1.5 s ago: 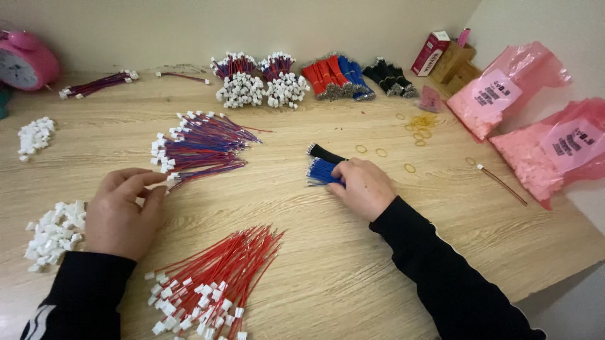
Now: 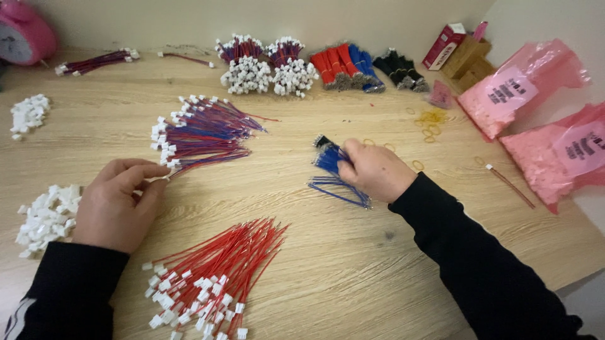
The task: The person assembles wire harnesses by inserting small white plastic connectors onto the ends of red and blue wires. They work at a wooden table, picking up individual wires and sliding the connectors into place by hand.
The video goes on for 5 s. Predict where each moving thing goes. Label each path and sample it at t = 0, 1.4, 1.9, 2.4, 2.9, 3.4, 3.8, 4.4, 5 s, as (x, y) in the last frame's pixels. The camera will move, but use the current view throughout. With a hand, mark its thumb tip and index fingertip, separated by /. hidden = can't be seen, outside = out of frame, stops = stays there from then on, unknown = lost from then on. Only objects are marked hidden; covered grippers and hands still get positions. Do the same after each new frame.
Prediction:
bunch of blue wires: (331, 160) (237, 153) (192, 176) (176, 178) (196, 174) (196, 175) (200, 175) (197, 179) (194, 184)
red wire with white connector: hidden hidden (184, 250) (195, 247) (173, 185) (179, 186) (178, 189) (176, 192) (177, 194)
left hand: (158, 181)/(167, 172) (151, 160)/(162, 135) (148, 198)/(144, 181) (145, 263)/(151, 259) (163, 194)/(168, 182) (173, 193)/(177, 190) (172, 194)/(176, 190) (162, 187)/(175, 183) (171, 187)/(180, 183)
right hand: (341, 165)/(354, 160) (237, 159)/(231, 168) (191, 184)/(196, 187) (170, 186)/(169, 193) (187, 187)/(189, 189) (176, 185)/(178, 189) (184, 188)/(183, 185) stops

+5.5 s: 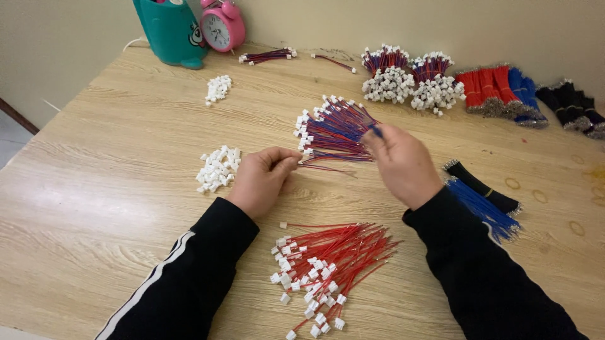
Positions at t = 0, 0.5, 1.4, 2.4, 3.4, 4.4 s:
bunch of blue wires: (376, 131) (336, 160) (333, 174) (338, 168) stops
red wire with white connector: (320, 226) (324, 224) (314, 180) stops
left hand: (295, 161)/(299, 159) (286, 227)/(292, 215) (310, 177)/(311, 175) (304, 169)/(313, 171) stops
right hand: (372, 138)/(370, 148) (336, 161)/(332, 173) (317, 176)/(313, 172) (324, 176)/(326, 174) stops

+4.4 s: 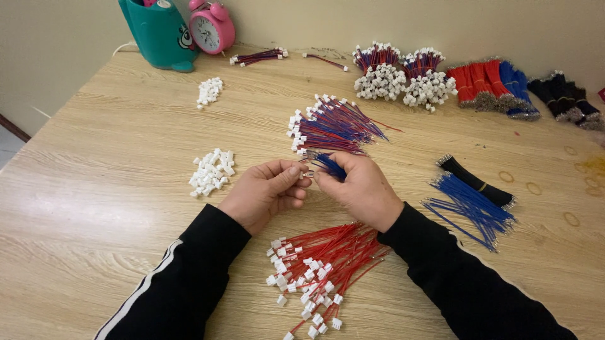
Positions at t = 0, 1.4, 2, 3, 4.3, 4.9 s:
bunch of blue wires: (331, 166) (344, 138) (313, 174) (317, 160) (327, 159) (327, 163)
red wire with white connector: hidden hidden (317, 231) (304, 169) stops
left hand: (299, 169)/(307, 170) (294, 188)/(292, 159) (286, 233)/(288, 228) (299, 166)/(302, 162) stops
right hand: (315, 175)/(319, 174) (347, 144)/(344, 150) (314, 176)/(309, 185) (302, 167)/(305, 171) (316, 166)/(316, 164) (317, 168)/(315, 167)

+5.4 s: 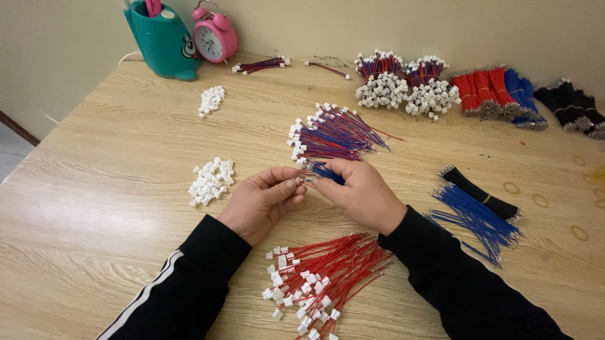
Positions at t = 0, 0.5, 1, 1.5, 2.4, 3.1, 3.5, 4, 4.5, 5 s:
bunch of blue wires: (328, 173) (325, 177) (322, 177) (337, 148) (318, 177) (321, 186) (324, 177) (323, 179) (321, 183) (319, 185)
red wire with white connector: (307, 182) (308, 185) (306, 185) (320, 194) hidden hidden hidden hidden hidden hidden
left hand: (294, 183)/(299, 174) (298, 184)/(302, 176) (304, 183)/(305, 174) (287, 206)/(290, 186) (295, 188)/(298, 180) (301, 191)/(301, 187) (293, 185)/(297, 179) (290, 183)/(296, 176) (296, 185)/(298, 184) (295, 186)/(298, 190)
right hand: (317, 182)/(315, 182) (316, 182)/(317, 185) (308, 177)/(307, 187) (335, 153)/(330, 159) (311, 184)/(315, 193) (308, 192)/(309, 196) (311, 187)/(311, 185) (313, 188)/(311, 186) (306, 195)/(305, 184) (303, 194)/(298, 180)

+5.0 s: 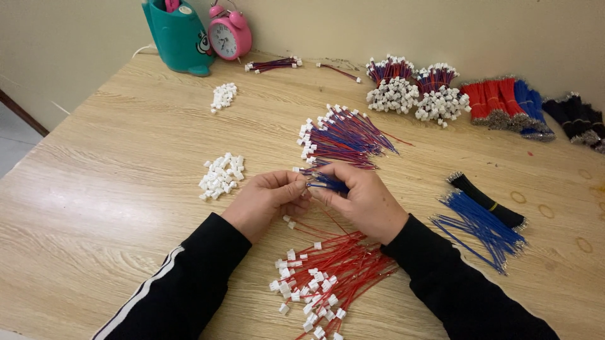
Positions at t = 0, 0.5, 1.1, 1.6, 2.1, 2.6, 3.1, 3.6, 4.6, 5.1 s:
bunch of blue wires: (330, 183) (329, 184) (329, 178) (332, 174) (330, 179) (330, 174) (321, 176) (379, 145) (330, 181) (335, 176)
red wire with white connector: (328, 212) (329, 213) (325, 208) (324, 208) (311, 193) (319, 200) (305, 180) (331, 192) (320, 192) hidden
red wire with white connector: (320, 230) (320, 230) (320, 230) (320, 230) (320, 230) (320, 230) (320, 230) (320, 230) (318, 201) (322, 190)
left hand: (305, 183)/(308, 188) (305, 181)/(307, 188) (306, 179)/(308, 183) (304, 178)/(309, 177) (302, 174)/(310, 172) (295, 172)/(300, 167) (295, 173)/(299, 167) (297, 171)/(298, 164) (282, 204)/(287, 194) (309, 182)/(312, 178)
right hand: (314, 191)/(310, 177) (314, 184)/(311, 182) (307, 178)/(306, 172) (316, 181)/(316, 179) (313, 180)/(312, 183) (316, 182)/(319, 181) (308, 181)/(314, 181) (372, 148)/(363, 154) (327, 189)/(326, 191) (325, 183)/(326, 181)

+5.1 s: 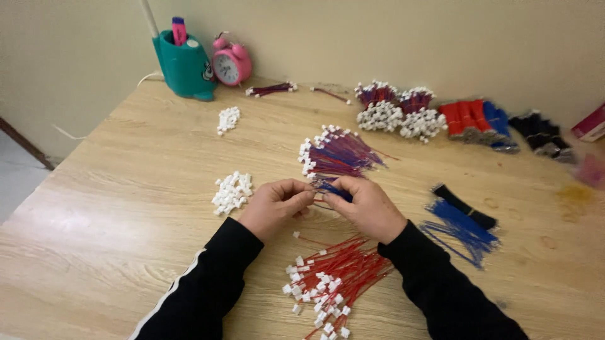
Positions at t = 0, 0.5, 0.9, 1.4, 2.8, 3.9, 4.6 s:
red wire with white connector: (325, 243) (325, 243) (325, 243) (325, 243) (325, 243) (327, 236) (318, 206)
left hand: (311, 195)/(312, 192) (307, 192)/(310, 191) (309, 194)/(313, 195) (304, 192)/(308, 187) (308, 194)/(312, 193) (301, 232)/(299, 226) (312, 201)/(314, 199)
right hand: (325, 197)/(326, 195) (318, 191)/(320, 202) (318, 194)/(318, 191) (324, 195)/(321, 191) (321, 198)/(325, 198) (322, 199)/(323, 207) (324, 200)/(320, 203)

